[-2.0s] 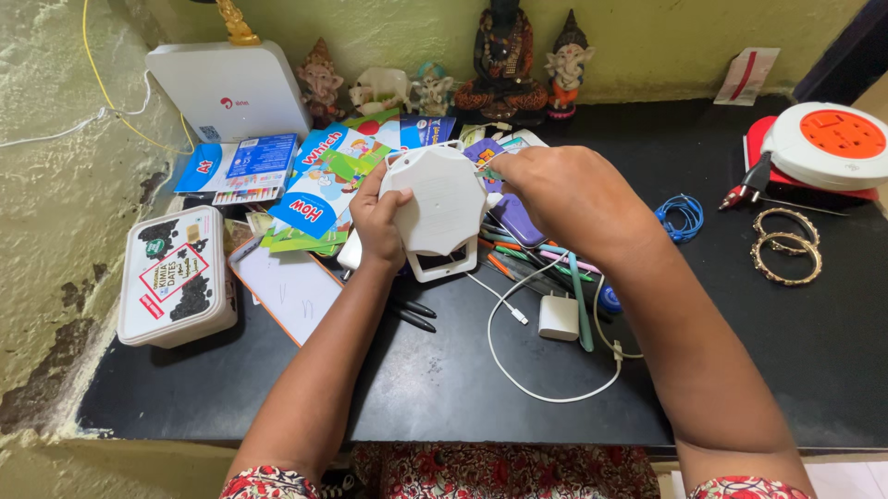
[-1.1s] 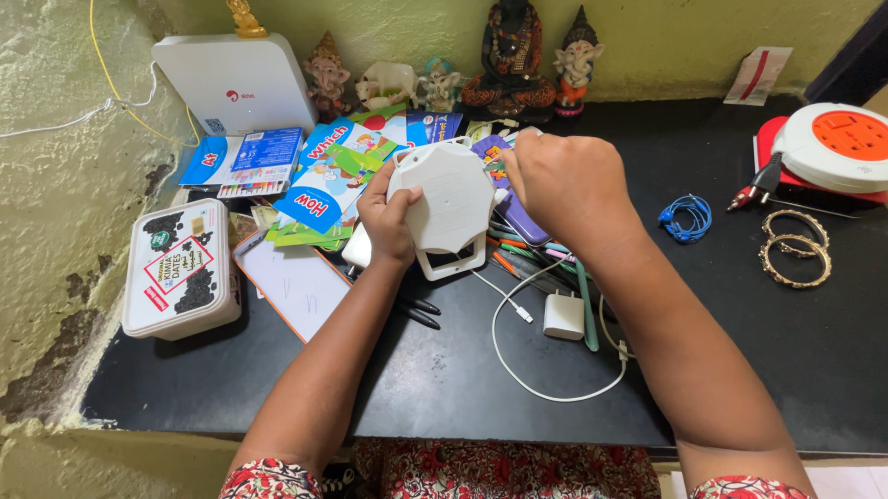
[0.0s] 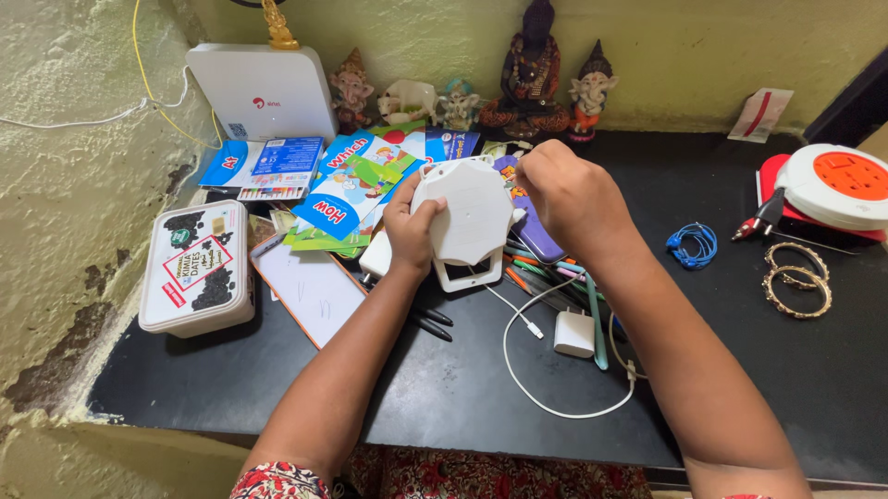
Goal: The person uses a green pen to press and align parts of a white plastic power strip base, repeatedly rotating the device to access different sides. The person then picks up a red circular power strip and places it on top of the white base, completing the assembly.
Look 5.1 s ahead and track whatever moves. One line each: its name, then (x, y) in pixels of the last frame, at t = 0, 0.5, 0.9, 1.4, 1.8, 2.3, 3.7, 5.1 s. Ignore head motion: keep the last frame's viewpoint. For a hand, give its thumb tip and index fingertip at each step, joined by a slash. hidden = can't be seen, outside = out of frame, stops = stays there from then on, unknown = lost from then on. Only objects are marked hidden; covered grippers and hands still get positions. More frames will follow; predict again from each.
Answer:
green pen-like screwdriver: (516, 166) (517, 169) (524, 174) (527, 178) (536, 182) (534, 174) (529, 174) (518, 180)
right hand: (519, 180)/(526, 172) (534, 187)/(515, 172) (529, 178)/(539, 175) (545, 183)/(536, 166) (527, 192)/(544, 175) (523, 182)/(545, 153) (530, 167)/(559, 177) (522, 181)/(557, 183)

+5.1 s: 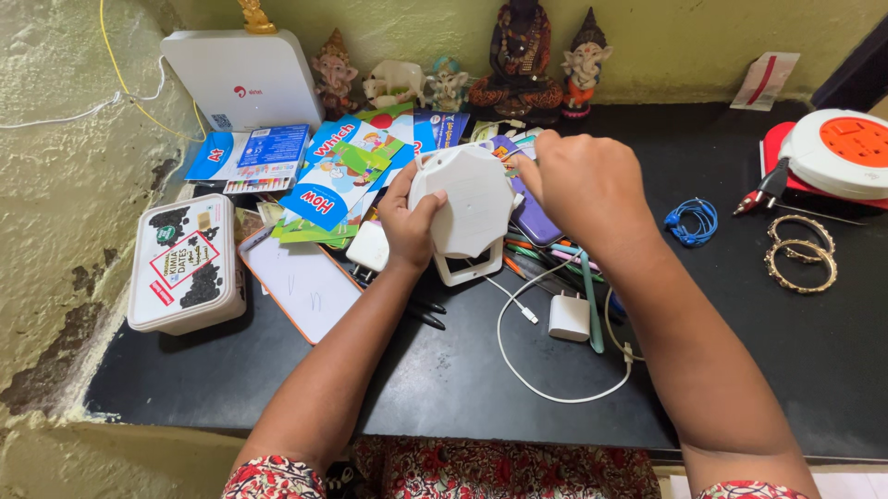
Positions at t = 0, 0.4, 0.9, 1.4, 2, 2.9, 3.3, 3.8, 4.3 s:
green pen-like screwdriver: (511, 161) (527, 161) (532, 163) (532, 159) (536, 157) (549, 141) (490, 163) (471, 168) (469, 169)
right hand: (514, 163)/(552, 163) (520, 179)/(528, 134) (528, 169)/(538, 153) (523, 164)/(545, 155) (523, 164)/(552, 153) (523, 143)/(549, 131) (496, 180)/(496, 157) (493, 182)/(487, 167) (487, 183)/(483, 164)

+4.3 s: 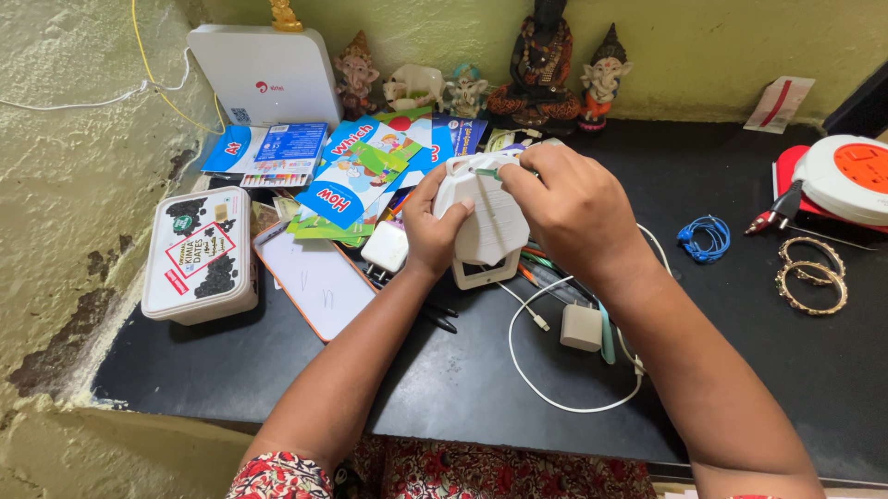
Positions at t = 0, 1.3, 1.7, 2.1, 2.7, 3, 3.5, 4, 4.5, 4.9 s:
white plastic device with handle: (484, 215) (495, 217) (498, 217) (502, 219) (498, 221) (496, 220) (497, 221) (500, 217) (502, 218) (490, 219)
green pen-like screwdriver: (494, 173) (531, 179) (532, 178) (540, 173) (518, 179) (514, 178) (517, 176) (527, 172) (529, 174) (521, 174)
left hand: (466, 204)/(460, 164) (479, 211)/(465, 166) (483, 212)/(467, 167) (486, 214)/(469, 168) (483, 213)/(466, 169) (480, 211)/(466, 167) (481, 211)/(466, 166) (485, 212)/(469, 168) (485, 210)/(464, 165) (479, 208)/(466, 165)
right hand: (511, 188)/(509, 169) (527, 189)/(554, 182) (528, 188)/(559, 180) (534, 184)/(549, 157) (529, 192)/(529, 173) (522, 190)/(527, 173) (524, 187)/(534, 178) (528, 174)/(551, 167) (531, 165)/(569, 174) (511, 192)/(527, 156)

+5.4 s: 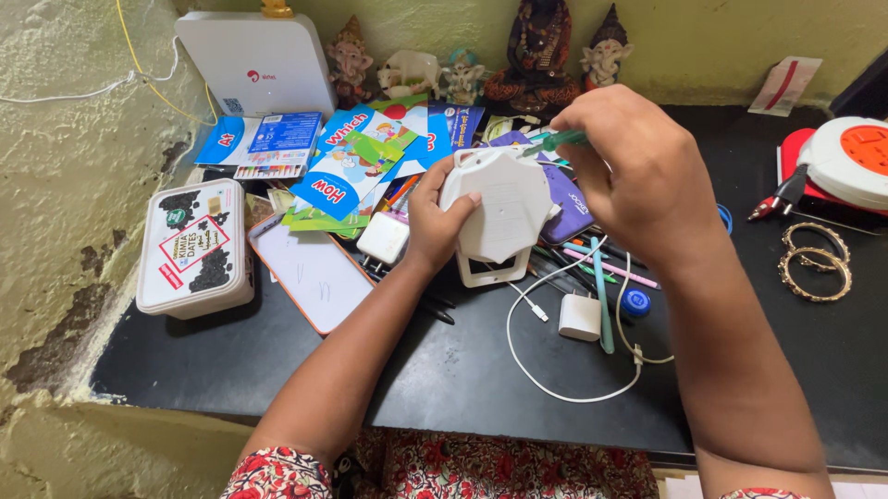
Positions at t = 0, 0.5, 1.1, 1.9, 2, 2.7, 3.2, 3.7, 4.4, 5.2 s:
white plastic device with handle: (497, 209) (476, 202) stops
green pen-like screwdriver: (559, 139) (557, 166) (537, 167) hidden hidden (524, 165) (540, 166) (544, 162) stops
left hand: (475, 197)/(469, 158) (435, 188)/(443, 150) (433, 187)/(439, 151) (435, 185)/(438, 152) (436, 185)/(440, 153) (442, 185)/(444, 152) (452, 186)/(449, 152) (453, 190)/(451, 151) (448, 193)/(451, 153) (445, 186)/(447, 154)
right hand: (562, 150)/(569, 128) (569, 169)/(562, 149) (560, 176)/(544, 162) (547, 194)/(532, 179) (547, 190)/(531, 181) (554, 180)/(529, 173) (552, 170)/(545, 161) (551, 164)/(562, 151) (545, 145)/(578, 156) (543, 162)/(563, 157)

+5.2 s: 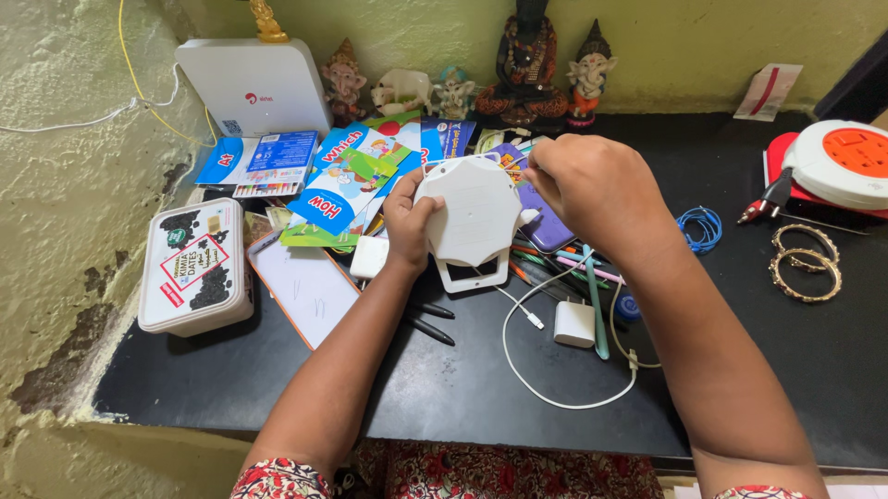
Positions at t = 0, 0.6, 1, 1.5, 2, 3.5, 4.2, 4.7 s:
white plastic device with handle: (469, 215) (469, 216) (469, 216) (469, 216) (471, 216) (474, 218) (473, 220) (448, 202)
green pen-like screwdriver: (523, 171) (517, 168) (522, 162) (516, 171) (531, 181) (539, 173) (560, 166) (573, 118)
left hand: (436, 200)/(438, 169) (438, 199)/(439, 170) (436, 199)/(438, 170) (438, 201)/(440, 169) (443, 203)/(443, 169) (447, 206)/(443, 170) (444, 206)/(442, 174) (400, 186)/(414, 165)
right hand: (527, 174)/(545, 169) (517, 185)/(542, 176) (522, 185)/(545, 177) (545, 190)/(532, 172) (539, 184)/(546, 168) (526, 181)/(569, 173) (541, 167)/(577, 163) (579, 136)/(588, 121)

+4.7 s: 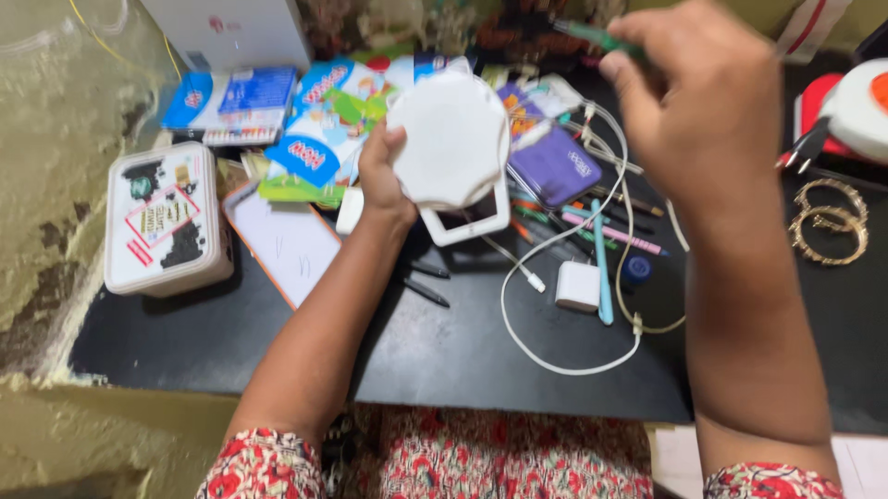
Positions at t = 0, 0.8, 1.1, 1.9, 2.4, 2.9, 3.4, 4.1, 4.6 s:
white plastic device with handle: (448, 147) (424, 128) (421, 102) (486, 129) (479, 124) (482, 128) (491, 136) (494, 148) (489, 146)
green pen-like screwdriver: (610, 42) (553, 169) (529, 181) hidden hidden (604, 102) (562, 121) (556, 136) (565, 131)
left hand: (394, 127)/(410, 101) (370, 120)/(398, 101) (368, 105)/(395, 85) (445, 140)/(453, 104) (429, 134)/(436, 99) (430, 133)/(450, 112) (443, 137)/(459, 126) (450, 143)/(468, 136) (440, 140)/(466, 133)
right hand: (615, 66)/(629, 46) (581, 187)/(548, 173) (542, 217)/(524, 204) (525, 218)/(511, 202) (541, 207)/(525, 190) (587, 152)/(595, 142) (556, 168)/(557, 154) (553, 172)/(555, 158) (560, 164)/(557, 151)

